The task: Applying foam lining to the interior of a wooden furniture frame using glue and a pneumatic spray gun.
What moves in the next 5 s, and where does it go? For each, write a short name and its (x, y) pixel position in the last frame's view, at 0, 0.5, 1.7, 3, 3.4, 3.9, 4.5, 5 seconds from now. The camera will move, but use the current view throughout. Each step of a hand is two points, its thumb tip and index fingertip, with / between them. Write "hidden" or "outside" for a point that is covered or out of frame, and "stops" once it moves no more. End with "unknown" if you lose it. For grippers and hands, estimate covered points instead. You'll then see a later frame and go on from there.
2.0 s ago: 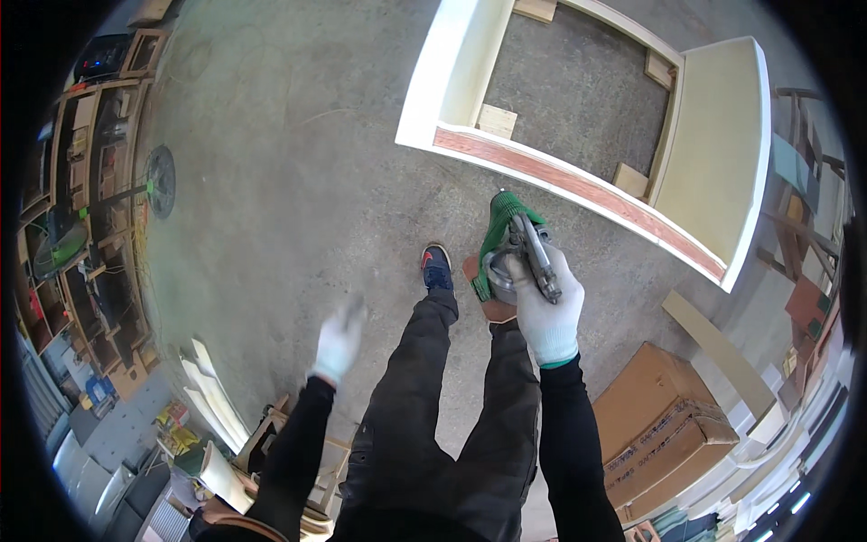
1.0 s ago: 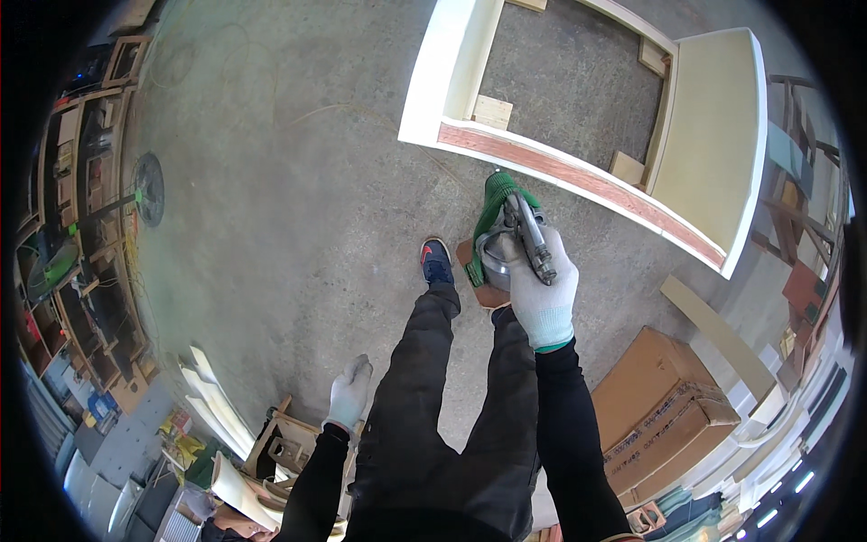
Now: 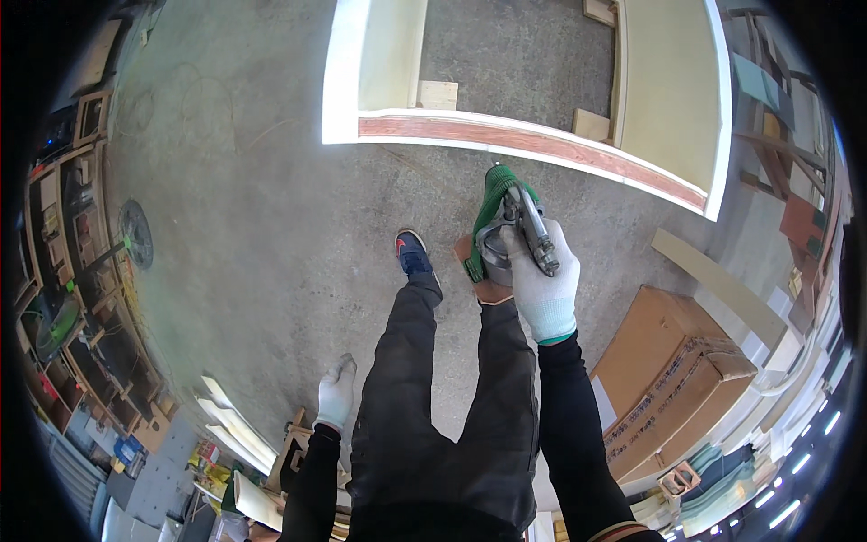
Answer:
metal spray gun with green strap: (507, 228) (558, 244) (657, 272) (683, 295) (667, 293) (628, 295) (557, 282) (488, 271)
thin tan air hose: hidden hidden (615, 339) (621, 348) (613, 355) (597, 355) (495, 238) hidden
left hand: (349, 365)/(350, 356) (356, 361)/(355, 350) (377, 354)/(372, 345) (385, 351)/(378, 340) (383, 356)/(376, 345) (369, 363)/(365, 354) (356, 376)/(354, 366) (349, 381)/(349, 372)
right hand: (509, 234)/(521, 222) (561, 250)/(571, 237) (661, 275)/(663, 270) (692, 294)/(690, 294) (674, 295)/(674, 293) (632, 299)/(637, 292) (559, 293)/(571, 279) (490, 286)/(503, 272)

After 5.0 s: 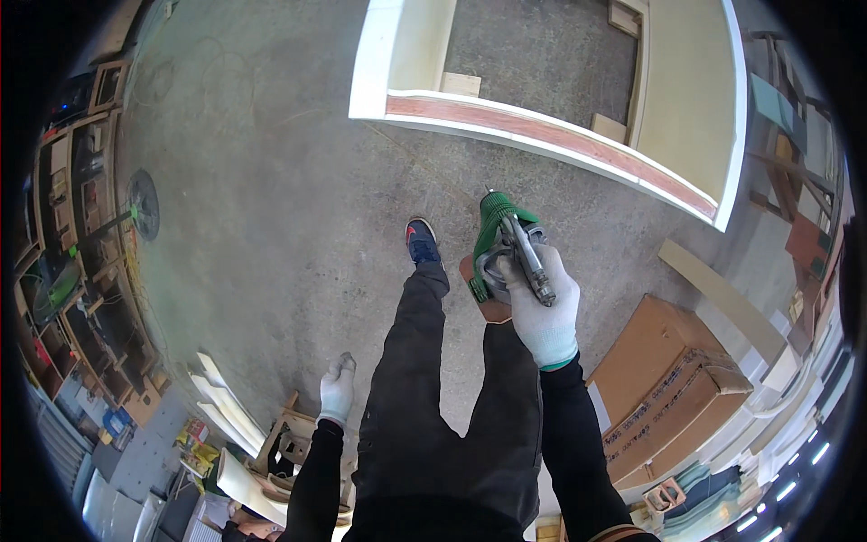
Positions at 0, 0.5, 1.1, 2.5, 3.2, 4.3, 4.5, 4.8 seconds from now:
metal spray gun with green strap: (504, 253) (464, 243) (580, 277) (672, 319) (697, 318) (577, 270) (542, 259) (489, 246)
left hand: (349, 362)/(350, 354) (347, 362)/(347, 354) (357, 354)/(355, 346) (388, 340)/(382, 328) (393, 341)/(388, 331) (350, 355)/(349, 346) (347, 355)/(346, 347) (339, 357)/(339, 349)
right hand: (505, 268)/(519, 255) (463, 258)/(484, 247) (576, 290)/(589, 276) (669, 320)/(672, 316) (699, 317)/(700, 316) (573, 279)/(586, 266) (542, 270)/(557, 257) (491, 263)/(506, 249)

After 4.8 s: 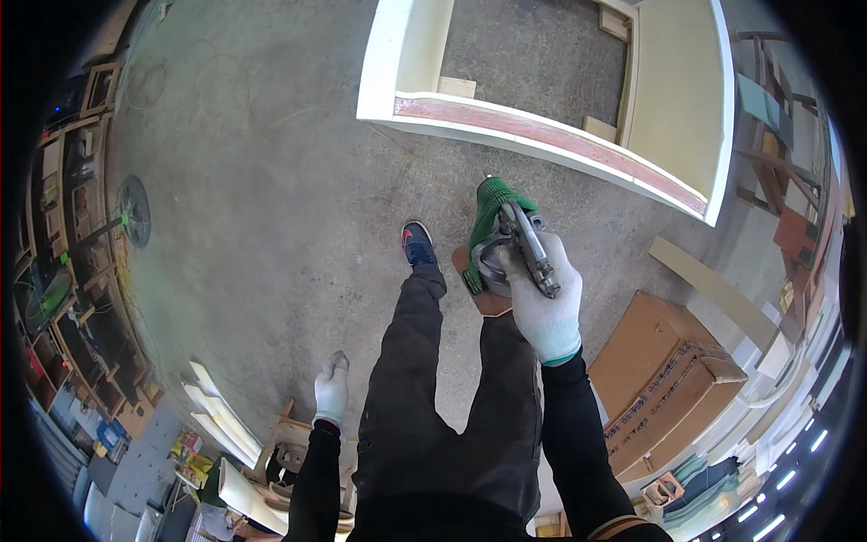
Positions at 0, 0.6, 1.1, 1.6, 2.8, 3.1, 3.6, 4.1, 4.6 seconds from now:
metal spray gun with green strap: (505, 243) (549, 284) (643, 321) (660, 328) (570, 250) (576, 193) (611, 204) stops
thin tan air hose: hidden hidden (549, 356) (545, 373) (454, 372) (440, 252) (461, 304) (453, 223) (453, 223)
left hand: (342, 360)/(342, 352) (339, 355)/(337, 346) (383, 353)/(378, 342) (488, 394)/(499, 383) (291, 404)/(285, 395) (371, 288)/(363, 294) (399, 330)/(393, 326) (198, 475)/(212, 468) (62, 423)/(67, 419)
right hand: (505, 260)/(519, 245) (552, 297)/(565, 283) (651, 324)/(656, 320) (672, 335)/(679, 326) (601, 226)/(593, 218) (589, 202)/(598, 186) (597, 278)/(607, 264) (653, 320)/(650, 329) (335, 421)/(351, 413)

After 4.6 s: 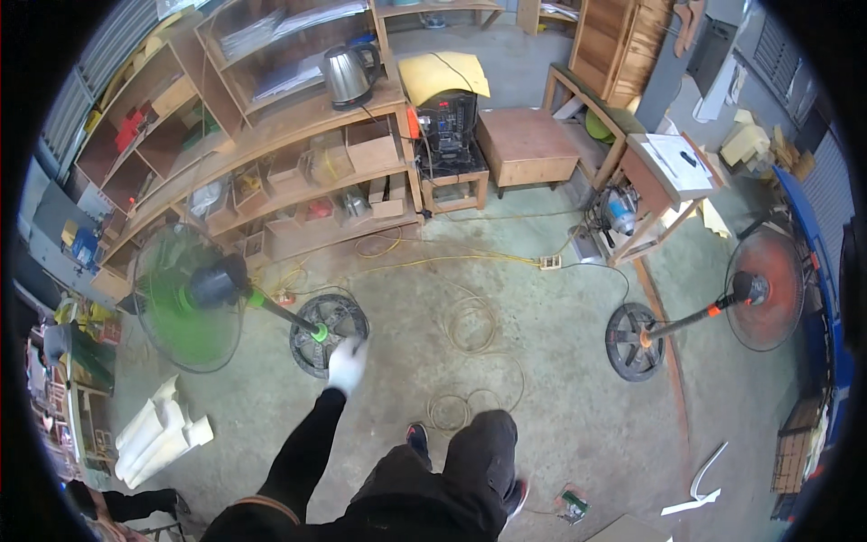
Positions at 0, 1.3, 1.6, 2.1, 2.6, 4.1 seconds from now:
long white foam strip: (690, 505) (690, 505) (690, 505) (690, 505) (690, 505) (747, 518)
left hand: (364, 345)/(361, 346) (370, 62)/(355, 40) (476, 217)/(472, 209) (686, 352)/(672, 348) (722, 436)/(720, 429) (755, 495)/(737, 512)
right hand: (517, 497)/(513, 500) (419, 440)/(407, 445) (523, 450)/(514, 453) (537, 489)/(540, 497) (640, 511)/(634, 509) (744, 523)/(742, 524)

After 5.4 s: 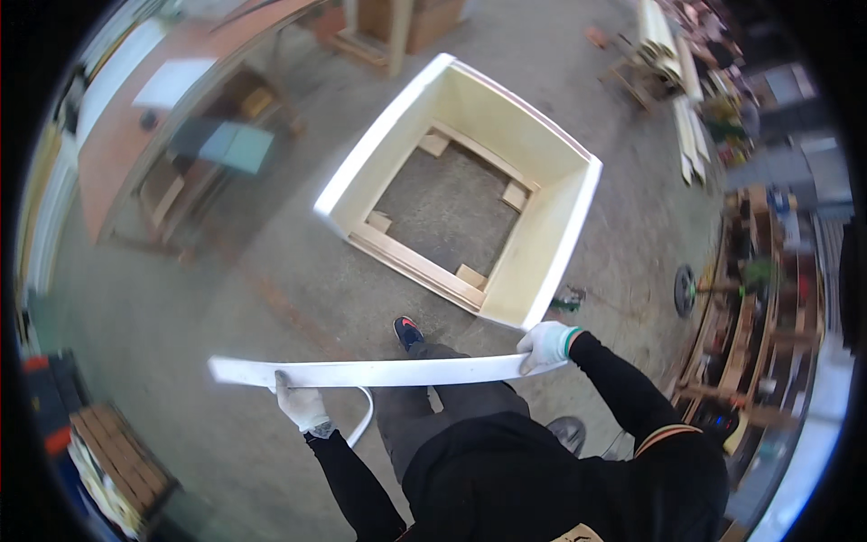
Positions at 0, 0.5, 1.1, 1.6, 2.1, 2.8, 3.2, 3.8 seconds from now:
long white foam strip: (400, 373) (509, 327) (551, 168) (562, 110) (535, 85) (507, 83) stops
left hand: (272, 376)/(282, 364) (505, 331)/(529, 313) (476, 126)/(473, 131) (511, 81)/(502, 90) (483, 75)/(482, 81) (462, 77)/(462, 83) stops
right hand: (527, 374)/(529, 358) (519, 372)/(523, 337) (613, 211)/(611, 212) (614, 150)/(613, 156) (586, 108)/(586, 114) (556, 102)/(558, 108) stops

